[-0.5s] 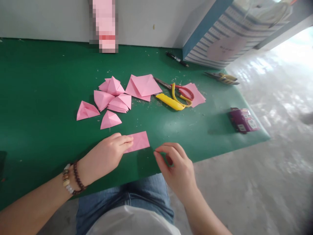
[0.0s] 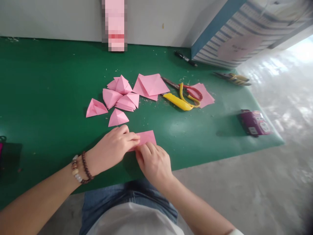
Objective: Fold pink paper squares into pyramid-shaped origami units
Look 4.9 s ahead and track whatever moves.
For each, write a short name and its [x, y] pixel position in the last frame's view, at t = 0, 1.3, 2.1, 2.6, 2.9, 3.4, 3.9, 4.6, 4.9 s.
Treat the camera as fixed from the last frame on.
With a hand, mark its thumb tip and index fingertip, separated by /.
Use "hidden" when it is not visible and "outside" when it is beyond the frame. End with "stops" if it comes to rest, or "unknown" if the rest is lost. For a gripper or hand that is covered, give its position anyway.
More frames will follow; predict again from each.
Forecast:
pink paper square: [140, 141] [141, 139] [140, 144] [140, 136] [142, 137] [142, 135] stops
left hand: [134, 143]/[140, 144] [130, 148]/[145, 147] [136, 151]/[143, 153] [135, 149]/[140, 152] [135, 149]/[139, 152] [137, 151]/[140, 152] [138, 148]/[145, 146] [135, 147]/[147, 144] [135, 149]/[147, 143]
right hand: [141, 148]/[140, 155] [153, 145]/[153, 132] [159, 153]/[152, 152] [157, 152]/[148, 149] [155, 154]/[146, 151] [151, 144]/[149, 147] [150, 144]/[144, 143] [151, 141]/[146, 141] [150, 142]/[145, 141]

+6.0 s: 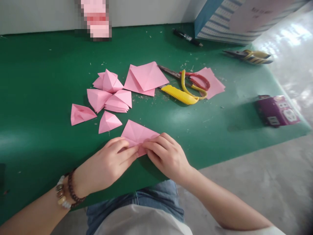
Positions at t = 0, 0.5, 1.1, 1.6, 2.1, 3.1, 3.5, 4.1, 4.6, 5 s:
pink paper square: [137, 139] [137, 139] [138, 142] [140, 141] [139, 141] [138, 141] [138, 142] [138, 141] [138, 142] [135, 145]
left hand: [131, 160]/[145, 152] [129, 160]/[145, 151] [126, 154]/[140, 152] [126, 153]/[138, 151] [134, 157]/[141, 151] [130, 153]/[137, 146] [129, 156]/[138, 145] [127, 161]/[138, 146] [130, 161]/[138, 153] [119, 158]/[132, 159]
right hand: [147, 147]/[142, 147] [148, 146]/[143, 147] [142, 168]/[136, 160] [136, 171]/[130, 162] [147, 181]/[142, 182] [163, 166]/[163, 164] [150, 149]/[149, 152] [133, 159]/[135, 164] [160, 146]/[156, 146] [157, 152]/[151, 153]

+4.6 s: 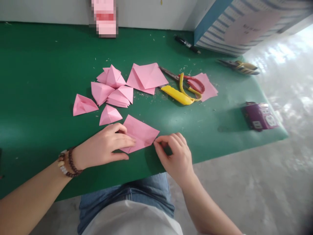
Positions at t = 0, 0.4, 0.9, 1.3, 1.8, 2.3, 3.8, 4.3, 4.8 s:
left hand: [128, 152]/[136, 145] [118, 149]/[130, 150] [121, 161]/[128, 152] [121, 163]/[127, 155] [123, 166]/[135, 151] [121, 168]/[132, 153] [124, 170]/[130, 156] [123, 170]/[131, 156] [120, 171]/[136, 143]
right hand: [157, 140]/[154, 140] [155, 145]/[149, 146] [145, 150]/[140, 150] [139, 142]/[138, 143] [138, 142]/[136, 143] [138, 141]/[136, 141] [142, 179]/[140, 168] [155, 160]/[156, 153] [139, 148]/[139, 154]

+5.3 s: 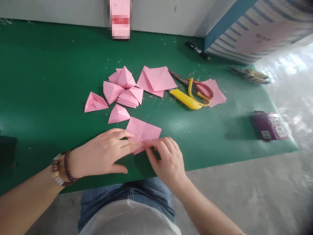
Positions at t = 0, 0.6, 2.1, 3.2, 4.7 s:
left hand: [127, 169]/[143, 147] [128, 166]/[136, 154] [132, 171]/[145, 152] [133, 173]/[145, 152] [133, 170]/[144, 154]
right hand: [147, 146]/[146, 148] [169, 137]/[163, 132] [152, 140]/[148, 139] [151, 138]/[148, 139] [168, 162]/[169, 156]

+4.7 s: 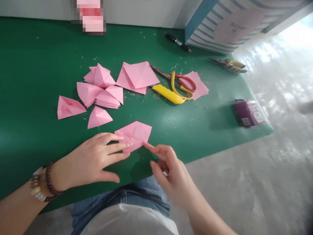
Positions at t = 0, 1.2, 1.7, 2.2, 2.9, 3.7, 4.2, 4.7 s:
pink paper square: [133, 136] [133, 137] [131, 140] [127, 138] [125, 139] stops
left hand: [119, 176]/[129, 157] [120, 182]/[132, 143] [116, 173]/[127, 156] [116, 163]/[119, 148] [113, 176]/[119, 153] [114, 178]/[126, 151] stops
right hand: [154, 163]/[155, 156] [128, 153]/[129, 158] [154, 136]/[143, 136] [150, 146]/[140, 145] [135, 152]/[133, 150] [130, 140]/[129, 141] stops

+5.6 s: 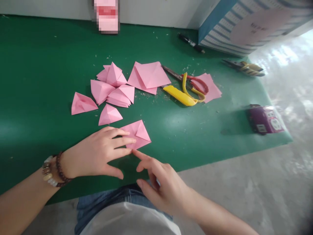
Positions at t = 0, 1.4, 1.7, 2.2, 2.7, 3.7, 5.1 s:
left hand: [123, 175]/[135, 151] [121, 174]/[127, 154] [121, 174]/[127, 154] [121, 173]/[127, 154] [120, 173]/[126, 154] [123, 174]/[134, 150] [122, 173]/[133, 153]
right hand: [142, 179]/[139, 174] [145, 142]/[148, 141] [141, 140]/[147, 141] [144, 138]/[147, 141] [144, 138]/[146, 141] [145, 139]/[147, 139] [158, 168]/[161, 161]

